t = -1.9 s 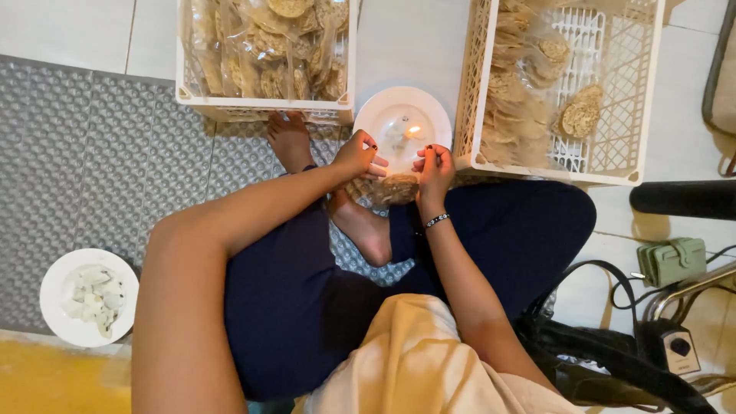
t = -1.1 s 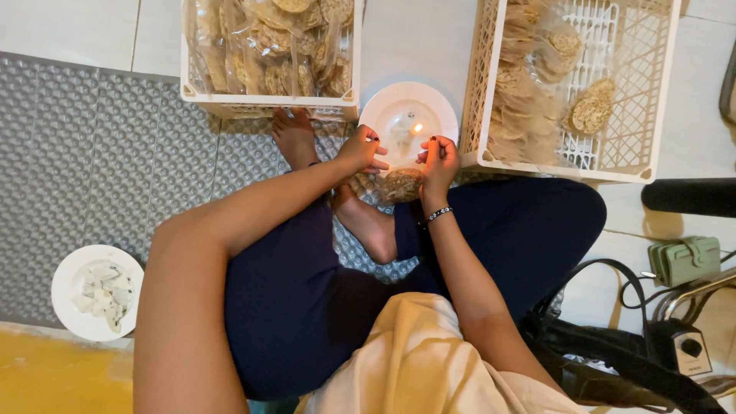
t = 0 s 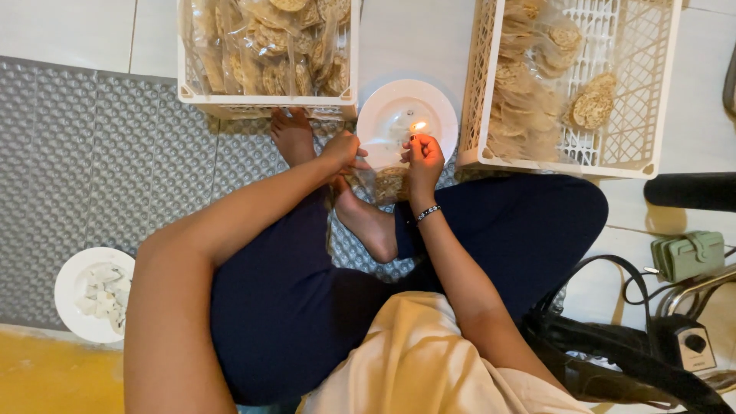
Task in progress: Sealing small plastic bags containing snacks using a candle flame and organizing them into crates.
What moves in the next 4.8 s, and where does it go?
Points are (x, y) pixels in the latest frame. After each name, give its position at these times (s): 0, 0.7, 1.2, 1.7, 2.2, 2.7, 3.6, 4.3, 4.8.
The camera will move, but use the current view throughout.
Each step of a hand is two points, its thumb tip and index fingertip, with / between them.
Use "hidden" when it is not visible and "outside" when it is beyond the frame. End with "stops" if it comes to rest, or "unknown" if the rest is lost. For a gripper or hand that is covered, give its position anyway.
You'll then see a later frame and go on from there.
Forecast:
left hand: (357, 143)/(357, 141) (366, 136)/(368, 137) (369, 131)/(369, 133) (378, 128)/(376, 130) (369, 126)/(367, 127) (366, 128)/(364, 130) (365, 128)/(365, 130) (371, 128)/(370, 131) (376, 129)/(374, 130)
right hand: (415, 137)/(413, 140) (426, 137)/(424, 139) (429, 139)/(426, 139) (434, 143)/(433, 145) (428, 146)/(426, 146) (426, 144)/(424, 144) (426, 139)/(422, 140) (431, 144)/(428, 144) (435, 146)/(432, 146)

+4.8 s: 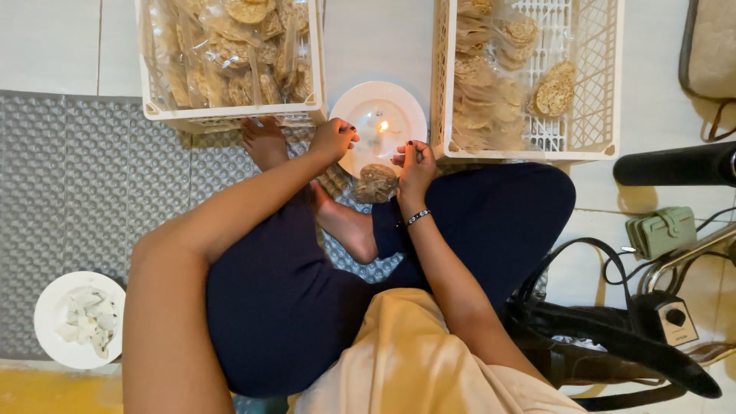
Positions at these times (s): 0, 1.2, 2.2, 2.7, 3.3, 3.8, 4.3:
left hand: (355, 132)/(352, 134) (369, 133)/(366, 136) (378, 145)/(376, 146) (373, 144)/(373, 146) (369, 137)/(368, 141) (358, 140)/(358, 144) (348, 136)/(343, 131)
right hand: (411, 143)/(408, 144) (422, 153)/(421, 154) (428, 159)/(427, 161) (427, 156)/(426, 159) (424, 147)/(423, 150) (415, 145)/(414, 146) (409, 140)/(408, 141)

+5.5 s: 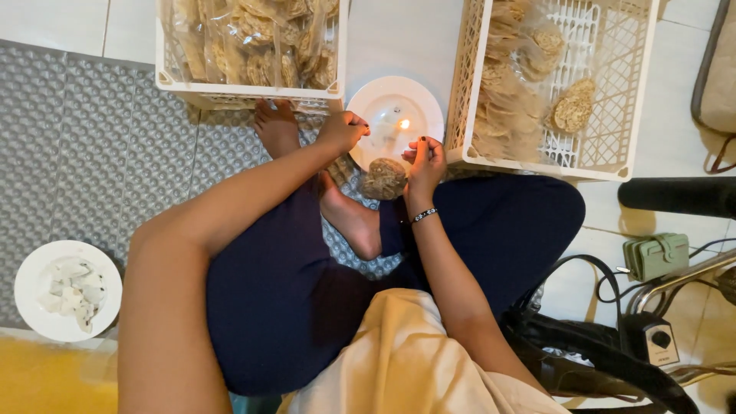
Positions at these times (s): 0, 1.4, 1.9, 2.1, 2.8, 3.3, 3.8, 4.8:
small clear plastic bag of round crackers: (383, 174) (382, 170) (376, 167) (374, 166) (371, 166) (371, 164) (378, 169) (535, 284)
left hand: (367, 130)/(367, 129) (367, 126)/(362, 127) (358, 128)/(355, 128) (356, 131)/(352, 130) (355, 126)/(355, 128) (366, 118)/(367, 121) (368, 136)/(365, 120) (477, 269)/(516, 277)
right hand: (424, 138)/(422, 140) (421, 135)/(419, 136) (414, 133)/(411, 135) (411, 134)/(407, 135) (414, 134)/(411, 132) (419, 138)/(417, 136) (425, 158)/(432, 152) (564, 280)/(602, 270)

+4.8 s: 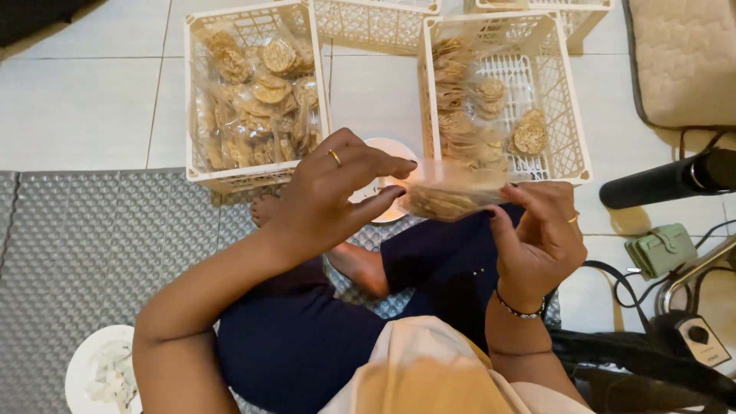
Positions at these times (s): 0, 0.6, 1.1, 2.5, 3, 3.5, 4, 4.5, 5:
small clear plastic bag of round crackers: (452, 195) (471, 210) (468, 203) (436, 194) (454, 187) (453, 182) (442, 239) (436, 249) (462, 252)
left hand: (402, 185)/(414, 169) (410, 189)/(424, 179) (433, 181)/(430, 138) (405, 172)/(409, 167) (421, 159)/(425, 154) (412, 159)/(419, 154) (444, 208)/(442, 202) (431, 227)/(427, 222) (426, 221)/(417, 218)
right hand: (484, 200)/(507, 185) (520, 210)/(535, 195) (506, 194)/(509, 179) (487, 174)/(490, 176) (514, 157)/(517, 159) (504, 162)/(514, 164) (459, 208)/(458, 210) (452, 237)/(454, 231) (500, 249)/(506, 246)

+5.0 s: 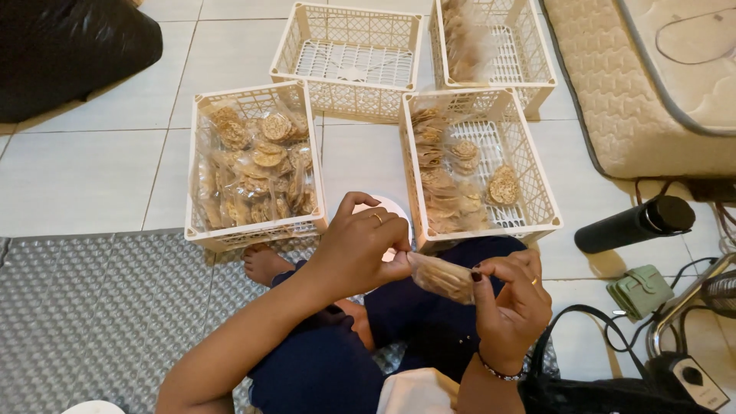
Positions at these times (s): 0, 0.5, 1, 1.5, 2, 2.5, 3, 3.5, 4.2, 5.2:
small clear plastic bag of round crackers: (442, 278) (437, 279) (443, 272) (422, 262) (401, 254) (398, 256) (385, 250) (382, 267) (391, 260) (394, 263)
left hand: (408, 252)/(400, 249) (388, 234)/(385, 233) (416, 265)/(429, 223) (422, 240)/(406, 239) (406, 245)/(402, 234) (393, 244)/(394, 235) (379, 240)/(379, 232) (385, 248)/(390, 238) (387, 246)/(391, 238) (390, 248)/(397, 236)
right hand: (475, 275)/(478, 271) (469, 270)/(472, 264) (464, 269)/(467, 260) (445, 243)/(447, 246) (411, 239)/(409, 237) (420, 241)/(415, 243) (458, 227)/(452, 225) (404, 245)/(400, 244) (416, 242)/(422, 225) (417, 242)/(411, 243)

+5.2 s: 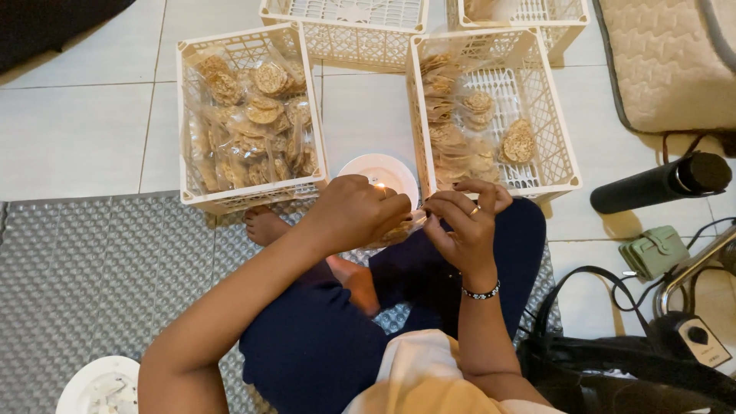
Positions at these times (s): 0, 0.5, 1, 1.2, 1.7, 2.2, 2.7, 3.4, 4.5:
small clear plastic bag of round crackers: (403, 229) (401, 232) (409, 225) (409, 227) (413, 222) (422, 215) (434, 215) (424, 228) (421, 218)
left hand: (398, 213)/(406, 200) (395, 215)/(408, 204) (410, 208)/(410, 201) (411, 208)/(412, 199) (406, 208)/(404, 202) (390, 188)/(393, 189) (364, 167)/(365, 171) (422, 209)/(411, 208) (412, 213)/(403, 214)
right hand: (429, 207)/(422, 208) (443, 203)/(447, 199) (419, 207)/(417, 208) (420, 205)/(419, 210) (419, 203)/(419, 209) (438, 207)/(440, 213) (466, 208)/(464, 209) (444, 211)/(442, 215) (425, 221)/(427, 212)

